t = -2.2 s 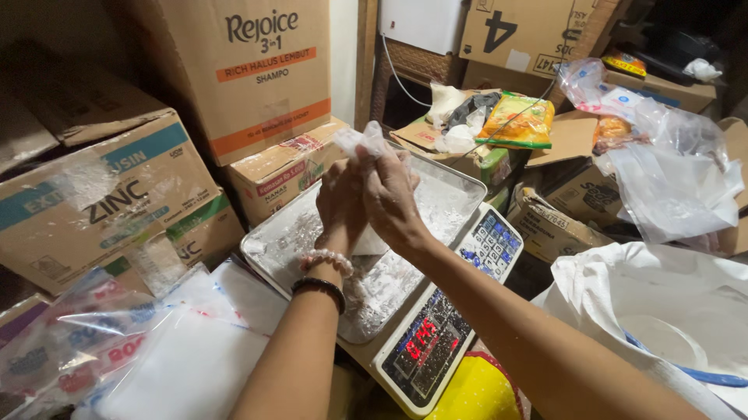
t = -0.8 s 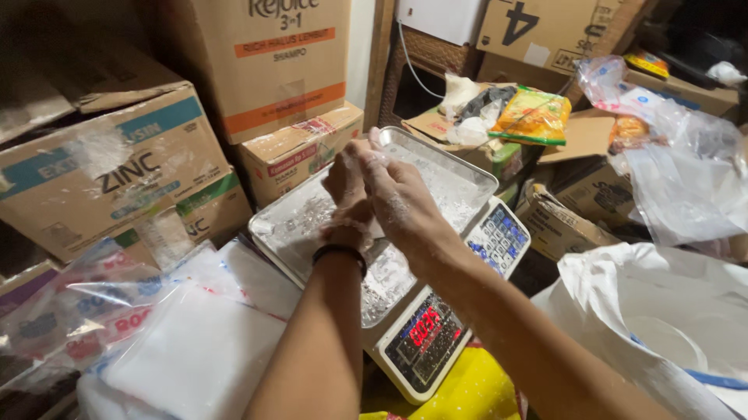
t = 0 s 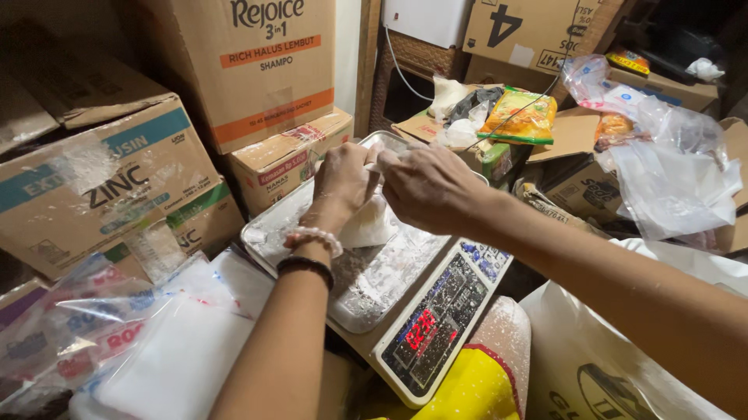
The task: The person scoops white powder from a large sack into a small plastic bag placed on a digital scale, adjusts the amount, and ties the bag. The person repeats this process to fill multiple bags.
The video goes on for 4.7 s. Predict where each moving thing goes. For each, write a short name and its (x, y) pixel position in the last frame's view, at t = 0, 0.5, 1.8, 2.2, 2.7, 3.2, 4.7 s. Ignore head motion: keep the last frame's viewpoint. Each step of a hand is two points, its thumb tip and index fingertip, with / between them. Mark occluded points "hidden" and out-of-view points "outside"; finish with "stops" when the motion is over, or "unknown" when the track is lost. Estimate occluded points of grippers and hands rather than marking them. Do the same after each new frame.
small plastic bag filled with white powder: (367, 219) (354, 227) (363, 202) (352, 173) (377, 180) (368, 222) (361, 227)
left hand: (379, 152)/(373, 175) (366, 158)/(369, 192) (358, 151)/(349, 159) (347, 172)/(342, 180) (358, 172)/(351, 183) (348, 205)/(343, 197) (351, 189)/(353, 181)
right hand: (385, 183)/(395, 181) (381, 147)/(383, 137) (365, 136)/(355, 155) (359, 178)/(353, 191) (355, 188)/(333, 190) (357, 192)/(376, 138) (366, 179)/(363, 177)

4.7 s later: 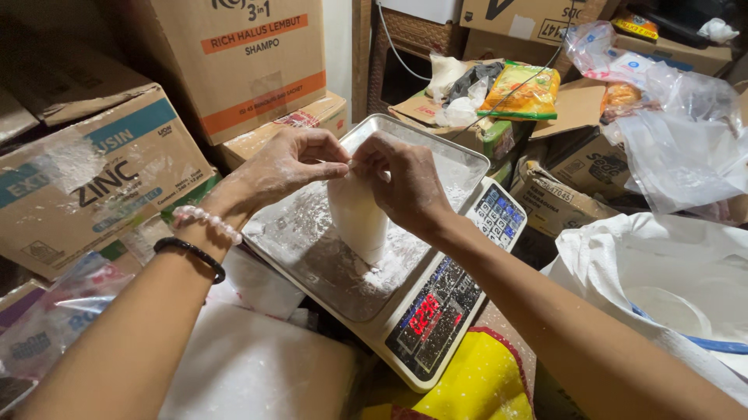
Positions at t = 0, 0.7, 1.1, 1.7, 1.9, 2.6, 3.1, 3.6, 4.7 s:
small plastic bag filled with white powder: (358, 213) (358, 215) (357, 216) (360, 212) (362, 216) (353, 214) (358, 215) (360, 219) (376, 226)
left hand: (346, 174)/(347, 165) (359, 160)/(356, 162) (357, 159)/(357, 164) (346, 163)/(350, 158) (354, 164)/(353, 160) (349, 143)/(347, 148) (343, 172)/(365, 155) (352, 157)/(353, 165) (331, 143)/(359, 163)
right hand: (361, 163)/(358, 161) (371, 155)/(368, 153) (366, 152)/(369, 152) (362, 163)/(365, 152) (357, 158)/(369, 148) (355, 168)/(355, 161) (345, 151)/(346, 148) (345, 135)/(345, 140) (404, 183)/(362, 203)

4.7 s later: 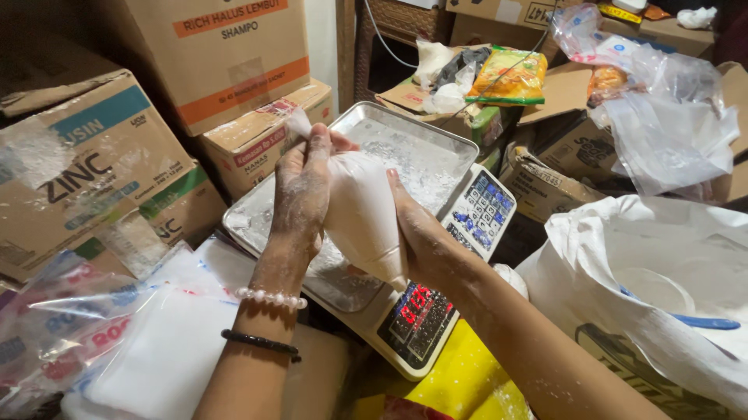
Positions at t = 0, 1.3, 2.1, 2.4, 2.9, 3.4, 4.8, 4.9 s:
small plastic bag filled with white powder: (365, 212) (719, 372) outside outside outside outside hidden hidden
left hand: (316, 128)/(345, 149) (742, 289)/(701, 272) outside outside outside outside (294, 347)/(292, 343) (294, 360)/(293, 356)
right hand: (392, 168)/(350, 190) outside/(703, 294) outside outside outside outside (341, 406)/(320, 390) (332, 411)/(305, 401)

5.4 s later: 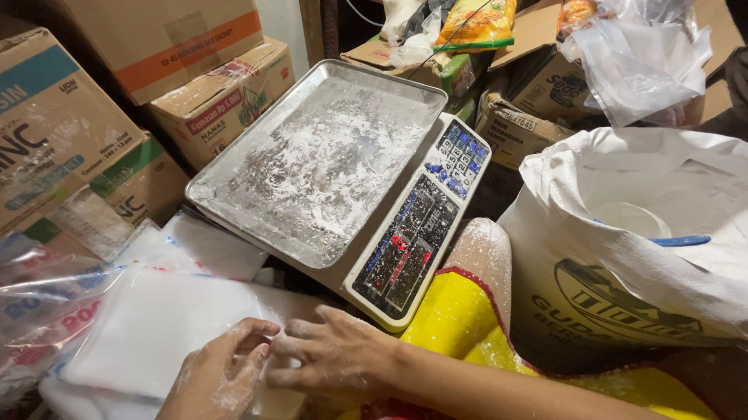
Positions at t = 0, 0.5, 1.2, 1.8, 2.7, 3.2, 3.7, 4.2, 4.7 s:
empty clear plastic bag: (181, 333) (190, 332) (252, 324) (270, 305) (349, 264) (374, 253) (367, 249) (385, 220) (395, 202)
left hand: (267, 348)/(271, 328) (273, 365)/(273, 352) (219, 303)/(221, 285) (192, 275)/(194, 306) (276, 304)/(269, 318) (326, 229)/(339, 259) (351, 201)/(341, 250) (386, 231)/(374, 242) (384, 227)/(377, 238)
right hand: (303, 388)/(271, 383) (287, 365)/(294, 353) (286, 300)/(262, 257) (349, 272)/(350, 282) (462, 148)/(451, 150) (402, 177)/(407, 147) (359, 262)/(355, 178) (396, 210)/(393, 196) (414, 218)/(405, 181)

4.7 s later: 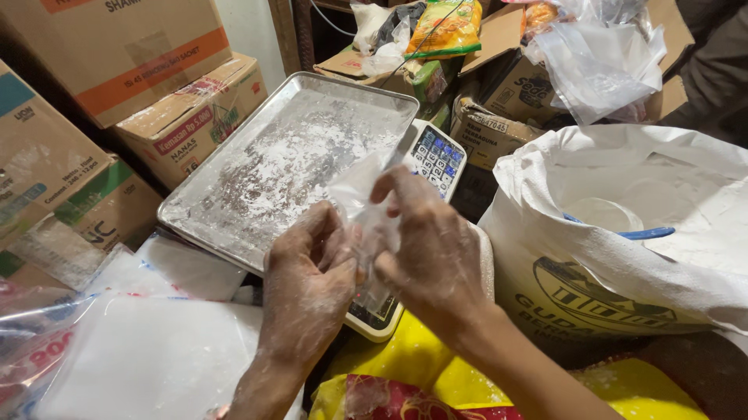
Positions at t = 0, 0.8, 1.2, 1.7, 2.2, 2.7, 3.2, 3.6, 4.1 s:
empty clear plastic bag: (365, 216) (415, 171) (427, 194) (428, 194) (433, 201) (444, 220) (447, 226) (451, 212) (476, 215)
left hand: (356, 241)/(350, 253) (436, 225)/(428, 247) (405, 225)/(410, 241) (389, 198)/(378, 205) (405, 203)/(398, 196) (415, 202)/(412, 203) (425, 187)/(443, 190) (405, 177)/(411, 190) (428, 171)/(444, 189)
right hand: (385, 230)/(373, 194) (442, 185)/(450, 184) (458, 207)/(458, 191) (467, 194)/(472, 178) (474, 202)/(463, 198) (463, 202)/(453, 206) (478, 212)/(456, 219) (488, 202)/(481, 205) (494, 215)/(482, 206)

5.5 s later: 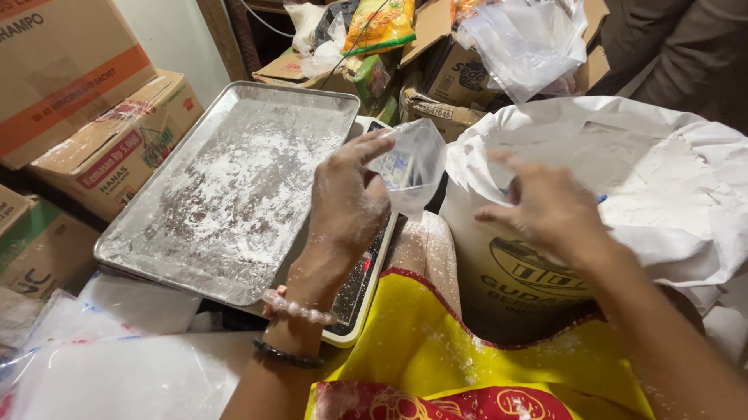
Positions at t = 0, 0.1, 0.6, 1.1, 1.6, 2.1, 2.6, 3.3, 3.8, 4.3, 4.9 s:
empty clear plastic bag: (409, 166) (411, 162) (430, 162) (458, 100) (578, 135) (557, 158) (547, 159) (552, 167) (550, 161) (555, 158) (556, 156)
blue plastic scoop: (601, 199) (601, 199) (601, 199) (601, 199) (601, 199) (601, 199) (580, 177) (530, 138) stops
clear plastic cup: (549, 193) (549, 193) (549, 193) (549, 193) (549, 193) (549, 193) (549, 193) (549, 193) (565, 203) (591, 193) (667, 131)
left hand: (371, 185)/(390, 143) (367, 180)/(389, 140) (383, 164)/(413, 123) (400, 110)/(422, 55) (519, 140)/(551, 100) (513, 158)/(538, 124) (501, 159)/(529, 127) (510, 171)/(530, 148) (508, 164)/(532, 137) (511, 161)/(536, 133) (513, 161)/(538, 134)
right hand: (482, 219)/(493, 157) (498, 216)/(479, 152) (427, 255)/(418, 213) (514, 223)/(509, 214) (585, 208)/(569, 202) (542, 179)/(541, 172) (568, 196)/(570, 193) (533, 152)/(534, 134) (549, 192)/(547, 175) (573, 187)/(572, 181) (629, 179)/(636, 132)

